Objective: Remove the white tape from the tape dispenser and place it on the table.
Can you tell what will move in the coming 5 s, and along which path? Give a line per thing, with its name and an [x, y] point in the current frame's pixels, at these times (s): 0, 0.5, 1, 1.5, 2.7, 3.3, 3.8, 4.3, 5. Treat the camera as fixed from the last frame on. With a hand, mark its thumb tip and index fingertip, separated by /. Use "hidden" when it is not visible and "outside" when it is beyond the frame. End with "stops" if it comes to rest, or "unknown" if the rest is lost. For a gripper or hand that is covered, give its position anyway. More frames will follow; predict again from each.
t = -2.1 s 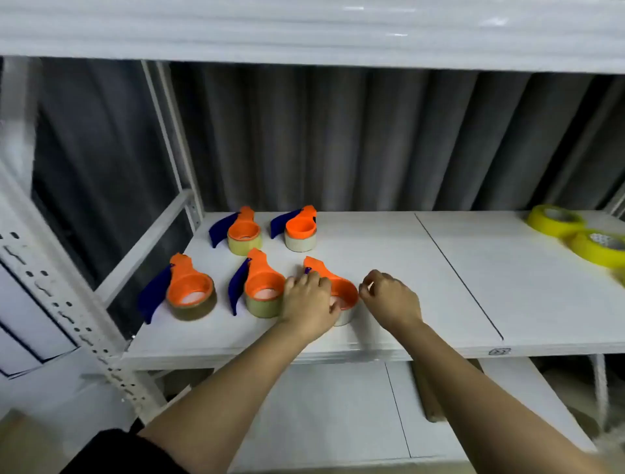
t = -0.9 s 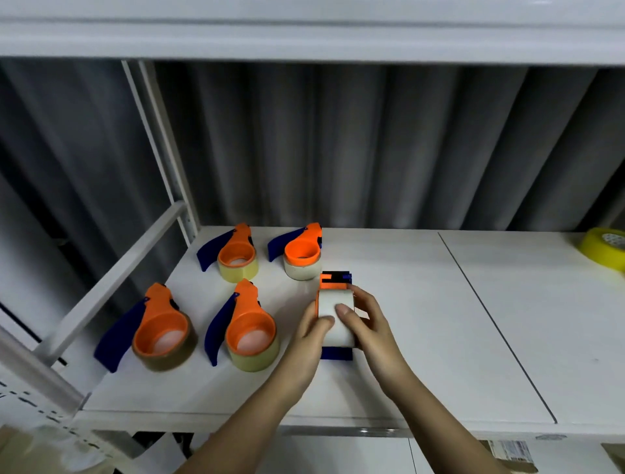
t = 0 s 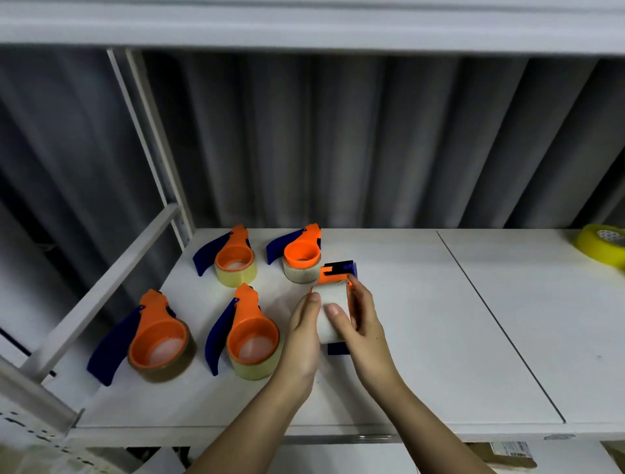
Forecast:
orange and blue tape dispenser: [335, 281] [339, 277] [336, 278] [328, 278] [334, 333] stops
white tape roll: [332, 312] [333, 308] [332, 305] [334, 303] [390, 325] [398, 332] stops
left hand: [318, 294]/[340, 285] [329, 288]/[343, 283] [320, 280]/[338, 277] [307, 277]/[324, 277] [325, 319]/[339, 322] [328, 320]/[339, 320] [330, 322]/[323, 319] [337, 283]/[333, 267] [439, 279]/[429, 268]
right hand: [329, 306]/[341, 274] [341, 296]/[348, 271] [329, 294]/[347, 266] [333, 304]/[348, 268] [376, 329]/[390, 284] [383, 338]/[398, 297] [385, 340]/[399, 298] [397, 303]/[405, 288] [498, 289]/[503, 283]

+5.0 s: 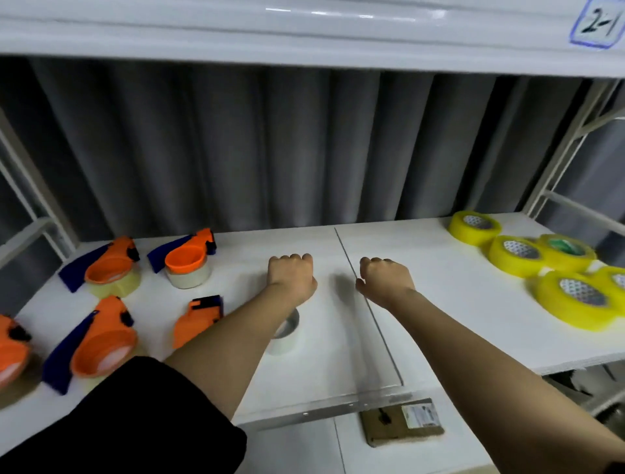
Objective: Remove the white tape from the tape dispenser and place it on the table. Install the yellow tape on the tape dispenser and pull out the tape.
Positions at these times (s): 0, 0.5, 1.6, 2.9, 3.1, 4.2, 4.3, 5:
yellow tape roll: [575, 298] [575, 298] [585, 300] [561, 269] [558, 270] [395, 275] [383, 276] [302, 264]
left hand: [307, 269]/[301, 261] [386, 261]/[376, 254] [556, 275]/[530, 265] [544, 274]/[528, 276] [549, 278]/[538, 277] [316, 289]/[305, 285] [300, 292]/[285, 286] [217, 298]/[193, 293]
right hand: [358, 273]/[366, 267] [428, 262]/[433, 254] [573, 272]/[570, 259] [598, 253]/[573, 257] [591, 257]/[569, 261] [395, 250]/[388, 258] [383, 252]/[379, 259] [299, 241]/[305, 249]

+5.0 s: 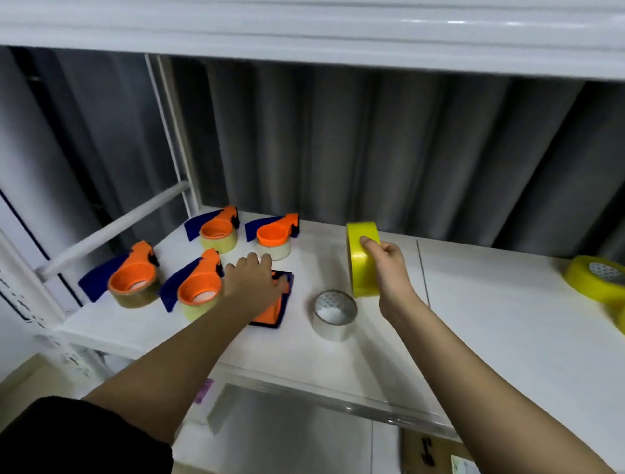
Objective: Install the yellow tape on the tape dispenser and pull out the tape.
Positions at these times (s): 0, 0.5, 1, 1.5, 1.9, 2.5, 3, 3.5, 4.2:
orange and blue tape dispenser: [271, 303] [261, 295] [251, 297] [219, 256] [211, 245] [199, 218] [208, 213] [221, 231] [183, 214]
yellow tape roll: [363, 259] [300, 248] [291, 272] [239, 261] [229, 256] [202, 245] [195, 248] [193, 241] [173, 242]
left hand: [283, 270]/[266, 260] [260, 280]/[245, 295] [251, 276]/[259, 275] [213, 247]/[226, 235] [202, 233]/[214, 222] [206, 236]/[221, 226] [180, 245]/[210, 232] [183, 220]/[211, 235] [167, 232]/[190, 234]
right hand: [365, 237]/[369, 246] [301, 225]/[310, 234] [290, 250]/[301, 255] [253, 242]/[253, 242] [241, 242]/[239, 241] [192, 248]/[224, 225] [184, 249]/[230, 223] [165, 266]/[226, 212] [168, 239]/[188, 229]

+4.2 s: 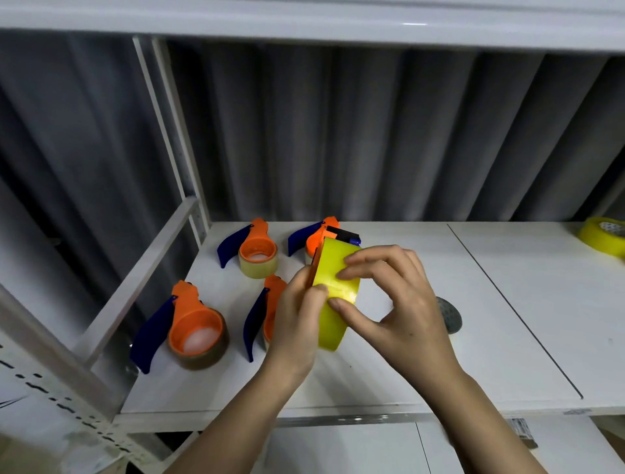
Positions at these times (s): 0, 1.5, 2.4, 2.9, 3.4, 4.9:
orange and blue tape dispenser: [327, 254] [368, 281] [374, 326] [373, 327] [374, 324] [367, 356]
yellow tape roll: [334, 292] [353, 329] [346, 339] [345, 340] [344, 339] [344, 354]
left hand: [330, 283]/[346, 278] [369, 294]/[358, 315] [348, 305]/[358, 324] [345, 302]/[352, 319] [347, 301]/[355, 320] [345, 311]/[351, 346]
right hand: [331, 291]/[341, 271] [380, 253]/[388, 260] [381, 266]/[385, 264] [377, 266]/[372, 257] [377, 266]/[364, 275] [357, 289]/[371, 299]

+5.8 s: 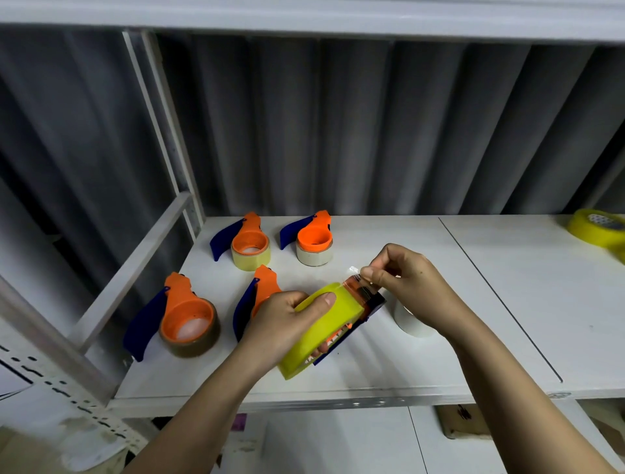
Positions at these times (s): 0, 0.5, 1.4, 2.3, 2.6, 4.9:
orange and blue tape dispenser: [355, 307] [358, 308] [355, 307] [339, 308] [330, 308] [335, 314]
yellow tape roll: [321, 329] [325, 330] [317, 333] [295, 335] [284, 335] [265, 329]
left hand: [332, 293]/[324, 321] [333, 290]/[327, 318] [326, 289]/[322, 315] [290, 293]/[298, 308] [282, 295]/[295, 305] [277, 250]/[257, 297]
right hand: [361, 268]/[371, 275] [359, 267]/[369, 275] [373, 257]/[381, 268] [390, 248]/[398, 233] [393, 266]/[368, 267] [390, 267]/[385, 235]

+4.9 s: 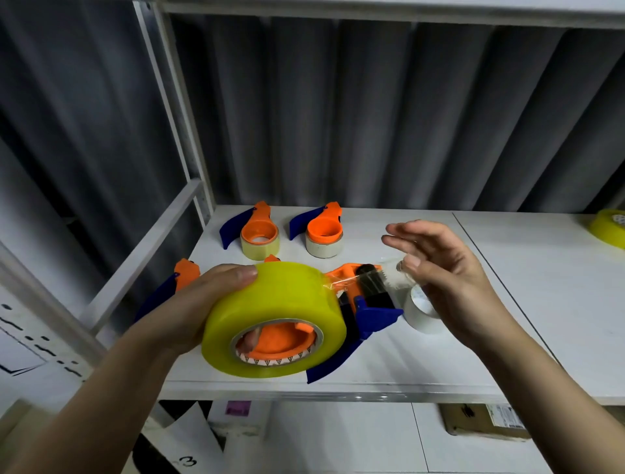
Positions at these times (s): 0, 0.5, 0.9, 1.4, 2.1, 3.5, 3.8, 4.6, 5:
orange and blue tape dispenser: [347, 308] [357, 303] [353, 297] [364, 315] [366, 325] [357, 327] [354, 331] [355, 326] [357, 324]
yellow tape roll: [274, 320] [290, 314] [288, 310] [316, 340] [328, 358] [317, 369] [317, 385] [322, 376] [324, 374]
left hand: [289, 240]/[267, 287] [273, 282]/[277, 286] [260, 302]/[277, 272] [321, 307]/[326, 330] [331, 336]/[328, 354] [336, 330]/[329, 335] [355, 333]/[339, 305] [355, 320]/[347, 318] [354, 313]/[347, 324]
right hand: [404, 262]/[401, 229] [398, 245]/[389, 246] [408, 254]/[412, 280] [403, 272]/[407, 286] [397, 291]/[392, 298] [386, 282]/[386, 297] [382, 272]/[382, 287] [389, 271]/[393, 281] [390, 269]/[390, 277]

